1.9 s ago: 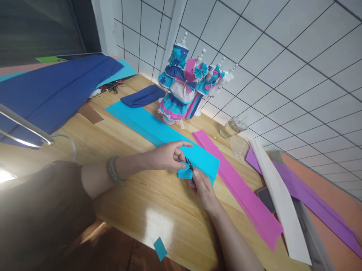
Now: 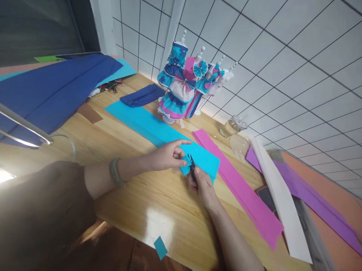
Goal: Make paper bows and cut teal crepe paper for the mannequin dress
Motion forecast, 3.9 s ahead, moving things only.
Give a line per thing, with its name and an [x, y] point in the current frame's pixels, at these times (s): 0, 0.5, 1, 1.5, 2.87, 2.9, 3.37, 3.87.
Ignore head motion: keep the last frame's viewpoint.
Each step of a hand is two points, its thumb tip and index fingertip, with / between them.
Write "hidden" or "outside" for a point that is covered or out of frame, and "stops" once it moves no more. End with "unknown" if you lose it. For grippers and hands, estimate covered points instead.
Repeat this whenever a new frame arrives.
right hand: [196, 168]/[195, 184] [197, 168]/[196, 183] [197, 168]/[196, 182] [195, 168]/[194, 183] [195, 169]/[188, 179] [195, 170]/[188, 179] [195, 169]/[190, 180] [196, 167]/[193, 180]

